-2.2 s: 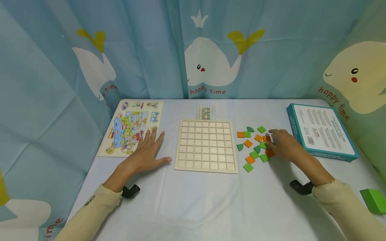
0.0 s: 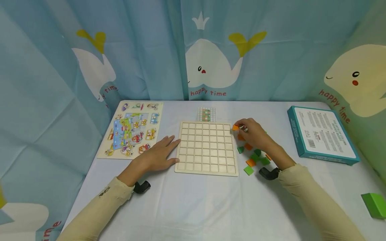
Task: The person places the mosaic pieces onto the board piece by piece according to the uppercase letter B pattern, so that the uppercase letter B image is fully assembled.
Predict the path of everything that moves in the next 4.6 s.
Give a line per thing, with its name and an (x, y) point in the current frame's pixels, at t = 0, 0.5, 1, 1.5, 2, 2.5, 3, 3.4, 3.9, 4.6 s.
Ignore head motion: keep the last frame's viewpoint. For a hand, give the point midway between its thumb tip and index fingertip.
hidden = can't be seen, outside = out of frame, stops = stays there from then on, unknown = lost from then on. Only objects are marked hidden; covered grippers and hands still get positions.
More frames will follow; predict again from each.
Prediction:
orange square tile: (236, 128) (204, 130) (199, 132) stops
light green square tile: (248, 137) (248, 137) (248, 137) (248, 137) (248, 137) (247, 136) (247, 136) (246, 132) (225, 129) (206, 132)
right hand: (244, 128) (212, 130) (206, 133) (218, 130) (253, 130) (254, 137) (255, 136) (254, 132) (233, 129) (214, 133)

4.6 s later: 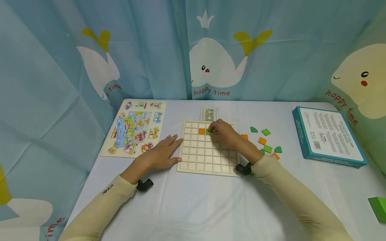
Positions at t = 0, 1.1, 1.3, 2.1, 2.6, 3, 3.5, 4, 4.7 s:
dark green quarter-circle tile: (254, 130) (254, 130) (254, 130) (253, 129) (244, 128) (223, 129) (216, 132) stops
right hand: (217, 133) (261, 127) (263, 130) (261, 129) (252, 127) (231, 129) (223, 133) (227, 133) (277, 130)

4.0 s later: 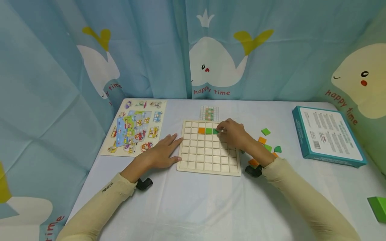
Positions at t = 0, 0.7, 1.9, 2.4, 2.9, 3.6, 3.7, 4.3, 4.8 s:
light green square tile: (266, 132) (266, 132) (249, 126) (221, 129) (202, 136) stops
right hand: (226, 132) (276, 130) (258, 126) (230, 129) (211, 139) (231, 130) (242, 130) (251, 136) (251, 135)

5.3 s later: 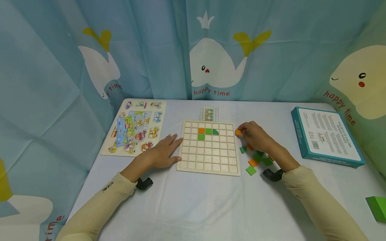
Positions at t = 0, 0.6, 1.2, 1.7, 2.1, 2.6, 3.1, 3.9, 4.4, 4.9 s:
orange square tile: (238, 132) (219, 136) (216, 138) stops
orange square tile: (262, 140) (262, 140) (262, 140) (260, 140) (259, 140) (258, 140) (256, 137) (235, 129) (211, 141) (200, 144)
right hand: (246, 133) (227, 137) (225, 141) (249, 137) (264, 141) (266, 141) (264, 137) (244, 129) (220, 141) (208, 147)

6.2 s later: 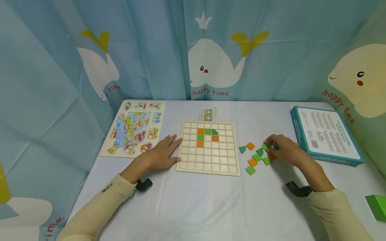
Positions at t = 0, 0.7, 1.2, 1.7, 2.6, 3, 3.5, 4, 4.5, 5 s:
light green square tile: (265, 147) (258, 136) (237, 135) (210, 143) stops
dark green quarter-circle tile: (260, 152) (260, 152) (260, 152) (260, 152) (260, 152) (260, 152) (261, 150) (261, 149) (262, 148) (259, 144)
right hand: (273, 147) (265, 137) (245, 136) (218, 145) (215, 147) (216, 147) (238, 137) (263, 148) (269, 148) (265, 146)

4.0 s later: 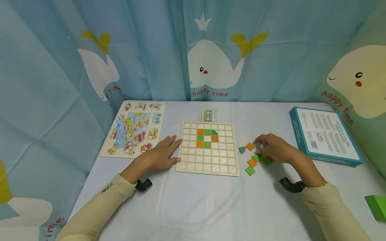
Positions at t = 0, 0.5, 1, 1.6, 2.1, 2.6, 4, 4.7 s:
dark green quarter-circle tile: (261, 149) (261, 148) (259, 145) (231, 143) (215, 144) stops
right hand: (263, 148) (268, 149) (265, 146) (239, 145) (222, 147) (223, 147) (276, 163) (272, 159)

